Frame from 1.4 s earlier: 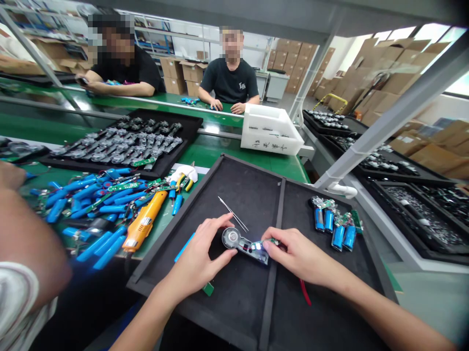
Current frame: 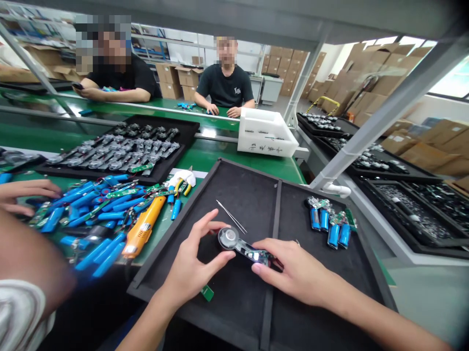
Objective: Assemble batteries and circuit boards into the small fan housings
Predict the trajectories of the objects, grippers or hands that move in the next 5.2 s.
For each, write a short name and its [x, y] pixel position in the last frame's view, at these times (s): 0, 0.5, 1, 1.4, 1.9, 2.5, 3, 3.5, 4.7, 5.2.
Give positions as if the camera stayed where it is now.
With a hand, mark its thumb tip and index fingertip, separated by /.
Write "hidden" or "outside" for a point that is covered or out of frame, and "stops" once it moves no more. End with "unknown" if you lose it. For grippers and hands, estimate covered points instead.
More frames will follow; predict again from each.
black mini fan housing with circuit board and blue battery: [243, 249] [359, 290] outside outside [260, 345] [240, 240] [242, 252] [247, 255] hidden hidden
left hand: [230, 250]/[216, 210] [236, 333]/[229, 315] [228, 325]/[224, 316] [224, 323]/[224, 315] outside/[253, 323] [250, 258]/[255, 243] [239, 248]/[252, 243] [249, 263]/[258, 251] [255, 290]/[262, 271] [257, 296]/[260, 274]
right hand: [255, 267]/[250, 250] [383, 321]/[357, 310] outside outside outside [253, 329]/[252, 294] outside [304, 301]/[270, 292] unknown

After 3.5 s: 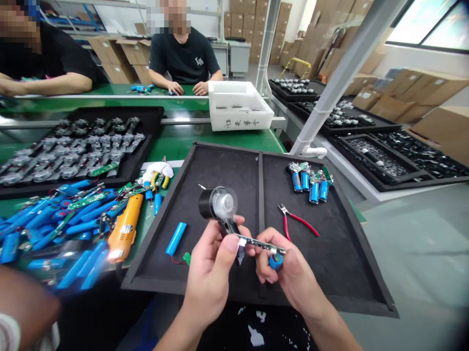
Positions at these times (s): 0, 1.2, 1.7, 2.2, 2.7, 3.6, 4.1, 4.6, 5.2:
black mini fan housing with circuit board and blue battery: [232, 229] hidden hidden [318, 231] [264, 236] [271, 244] [268, 253] [263, 246] [106, 235]
left hand: [233, 235]/[241, 223] [247, 257]/[251, 240] [250, 262]/[251, 243] [248, 260]/[254, 248] [276, 268]/[273, 244] [254, 281]/[261, 274] [263, 294]/[269, 285] [257, 286]/[265, 278] [139, 286]/[135, 276]

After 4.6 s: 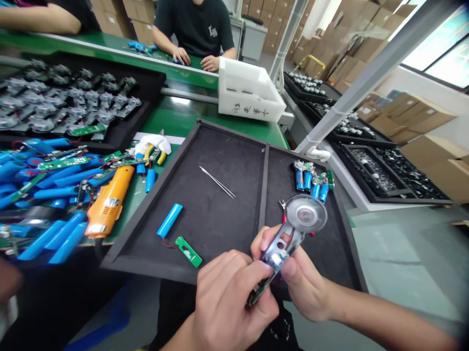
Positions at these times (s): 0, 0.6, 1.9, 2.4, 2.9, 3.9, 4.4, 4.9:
black mini fan housing with circuit board and blue battery: [287, 240] [103, 200] outside hidden hidden hidden hidden hidden
black mini fan housing with circuit board and blue battery: [299, 175] [299, 175] hidden hidden [310, 166] [286, 178] [247, 151] [242, 154]
left hand: [261, 279]/[275, 273] [137, 272]/[134, 259] outside unknown
right hand: [288, 264]/[264, 256] [132, 251]/[130, 232] outside [277, 158]/[274, 151] [290, 179]/[302, 156] [276, 175]/[280, 162] [259, 127]/[248, 111] [259, 145]/[245, 124]

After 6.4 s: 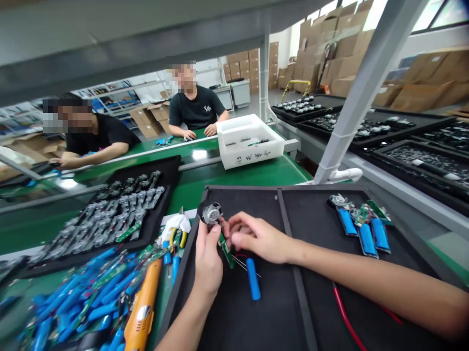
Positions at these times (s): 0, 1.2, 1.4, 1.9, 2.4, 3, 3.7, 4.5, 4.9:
black mini fan housing with circuit board and blue battery: [218, 230] [221, 228] [221, 228] [222, 229] [222, 229] [222, 230] [222, 229] [210, 226] [216, 216]
left hand: [222, 224]/[226, 223] [218, 217]/[229, 214] [217, 217]/[230, 216] [219, 217]/[231, 217] [218, 218]/[232, 217] [220, 220]/[229, 222] [219, 219]/[228, 222] [208, 220]/[216, 219] [218, 218]/[220, 209]
right hand: [233, 239]/[229, 228] [237, 226]/[235, 237] [238, 226]/[235, 237] [238, 226]/[237, 237] [239, 227]/[237, 238] [239, 229]/[236, 239] [238, 229]/[235, 238] [235, 228]/[237, 243] [243, 215]/[237, 222]

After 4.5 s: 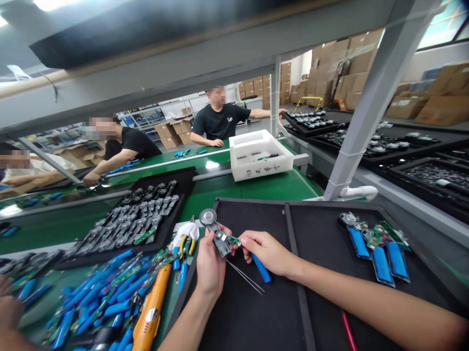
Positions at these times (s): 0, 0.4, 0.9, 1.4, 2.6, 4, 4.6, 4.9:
black mini fan housing with circuit board and blue battery: [218, 235] [224, 226] [223, 225] [221, 224] [221, 227] [210, 228] [223, 231] [233, 235]
left hand: [216, 230]/[224, 229] [225, 228]/[228, 219] [228, 229]/[225, 222] [225, 228]/[225, 219] [232, 232]/[226, 219] [220, 230]/[216, 221] [236, 237]/[233, 226] [241, 240]/[239, 225]
right hand: [241, 239]/[242, 255] [248, 227]/[243, 233] [249, 228]/[246, 230] [240, 242]/[242, 238] [237, 256]/[239, 248] [238, 274]/[233, 266] [241, 268]/[247, 268] [251, 233]/[246, 232]

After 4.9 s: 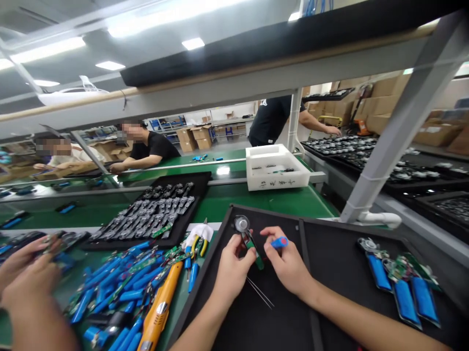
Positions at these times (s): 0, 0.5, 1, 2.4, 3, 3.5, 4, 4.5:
black mini fan housing with circuit board and blue battery: [248, 241] [252, 237] [250, 231] [251, 235] stops
left hand: [256, 246]/[254, 232] [256, 244]/[250, 229] [253, 241]/[245, 227] stops
right hand: [266, 242]/[261, 240] [260, 245]/[261, 251] [254, 257]/[258, 250] [260, 247]/[265, 254] [260, 246]/[265, 254] stops

